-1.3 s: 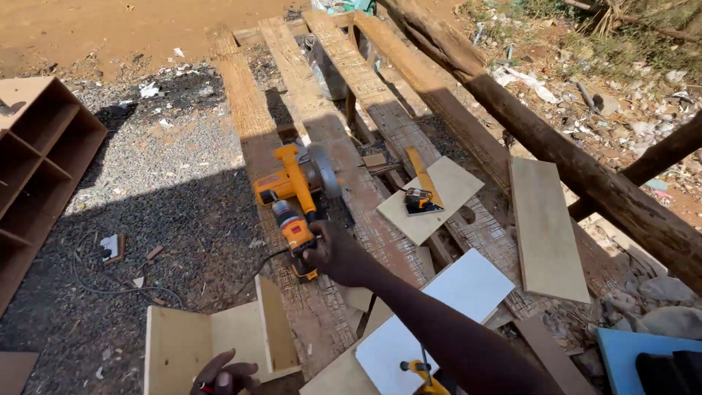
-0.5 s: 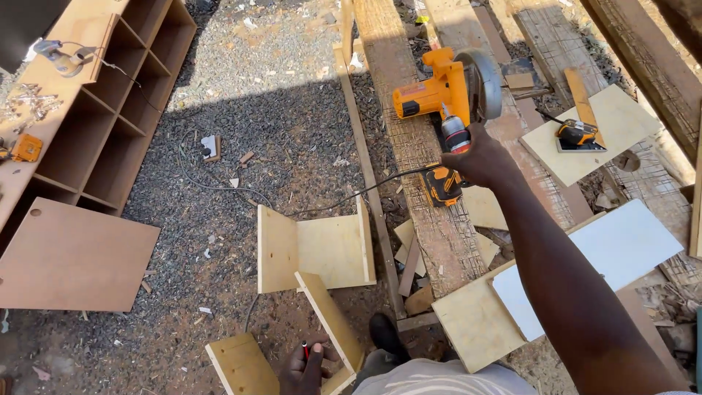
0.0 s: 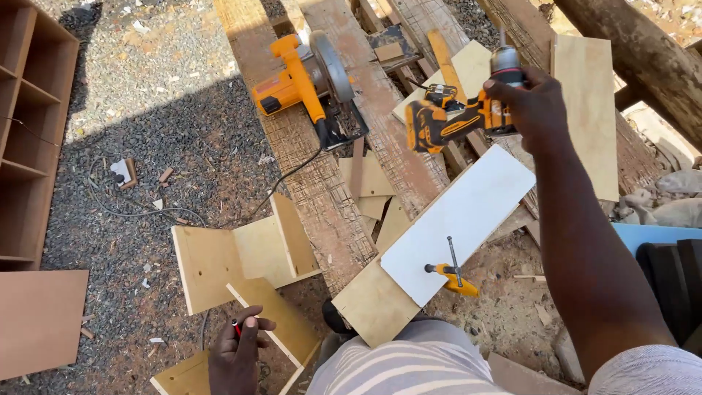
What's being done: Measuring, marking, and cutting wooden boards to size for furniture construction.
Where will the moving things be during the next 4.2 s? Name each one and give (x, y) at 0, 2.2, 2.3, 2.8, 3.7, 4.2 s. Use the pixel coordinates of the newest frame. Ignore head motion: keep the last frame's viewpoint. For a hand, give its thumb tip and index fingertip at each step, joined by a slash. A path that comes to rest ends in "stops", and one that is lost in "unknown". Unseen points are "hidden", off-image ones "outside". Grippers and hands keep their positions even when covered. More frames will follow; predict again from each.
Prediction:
orange and black cordless drill: (472, 113) (397, 97) (397, 97) (468, 81) (509, 100) (482, 106)
red pencil: (237, 328) (348, 305) (339, 300) (307, 341) (321, 364) (280, 367)
left hand: (250, 318)/(260, 309) (356, 304)/(338, 289) (350, 297)/(328, 281) (317, 330)/(309, 326) (329, 350)/(329, 349) (285, 354)/(291, 347)
right hand: (486, 89)/(495, 79) (449, 46)/(429, 57) (451, 51)/(433, 60) (480, 98)/(476, 84) (493, 114)/(516, 86) (281, 77)/(289, 80)

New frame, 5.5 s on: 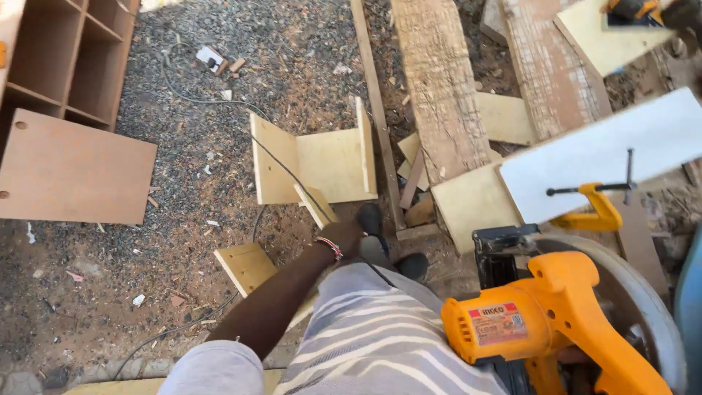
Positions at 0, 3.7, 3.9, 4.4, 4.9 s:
orange circular saw: (565, 324) hidden (496, 258) (495, 237) (482, 225)
left hand: (360, 237)/(355, 239) (437, 215)/(432, 178) (435, 209)/(430, 178) (434, 194)/(433, 177) (428, 191)/(430, 180)

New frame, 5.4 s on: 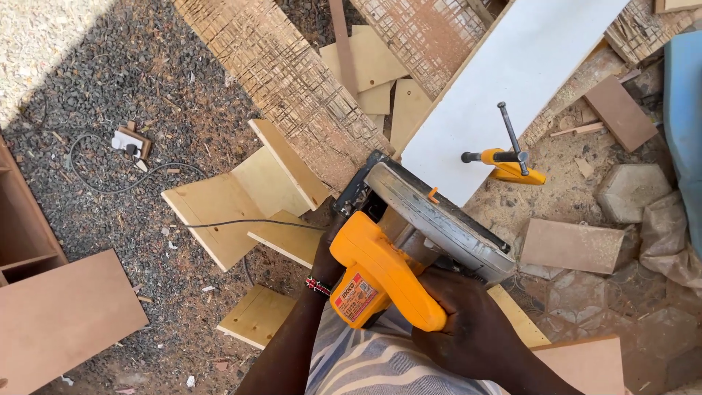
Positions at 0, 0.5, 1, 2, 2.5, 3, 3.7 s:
orange circular saw: (404, 247) (391, 232) (380, 221) (356, 207) (269, 179) outside outside
red pencil: hidden hidden hidden hidden (312, 254) (238, 289) (301, 244)
left hand: (363, 234)/(363, 213) (373, 223)/(376, 208) (357, 223)/(362, 211) (370, 236)/(378, 230) (328, 236)/(339, 228) (247, 275)/(260, 267) (316, 235)/(320, 222)
right hand: (410, 324)/(416, 316) (396, 318)/(394, 293) (387, 307)/(378, 282) (341, 264)/(338, 251) (264, 205)/(269, 185) outside (323, 141)/(338, 99)

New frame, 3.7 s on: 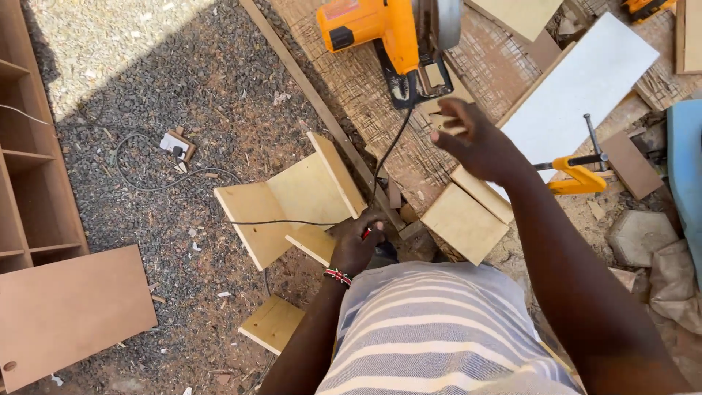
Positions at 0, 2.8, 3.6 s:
yellow C-clamp: (576, 176) (553, 142) (552, 153)
red pencil: (365, 233) (522, 172) (521, 176)
left hand: (381, 225)/(384, 215) (573, 154)/(558, 143) (587, 169)/(541, 156)
right hand: (427, 134)/(435, 106) (523, 133)/(526, 115) (586, 108)/(592, 119)

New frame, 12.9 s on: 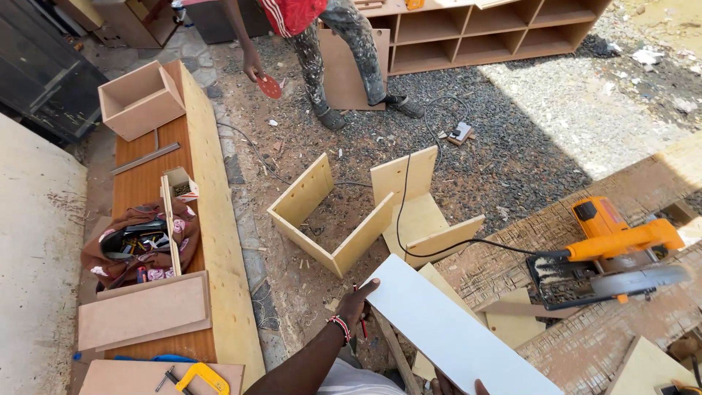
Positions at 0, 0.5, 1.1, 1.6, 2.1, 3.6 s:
white rectangular board: (461, 335) (450, 341) (455, 335) (456, 339) (453, 341) (484, 354)
light plywood board: (452, 294) (483, 330) (487, 326) (488, 329) (487, 329) (484, 393)
red pencil: (363, 327) (367, 313) (369, 307) (369, 307) (367, 309) (327, 301)
left hand: (377, 279)/(378, 288) (382, 271)/(375, 283) (395, 269)/(383, 272) (397, 272)/(387, 274) (395, 273)/(384, 275) (340, 285)/(346, 297)
right hand: (482, 377)/(454, 369) (450, 391)/outside outside outside outside (684, 380)/outside

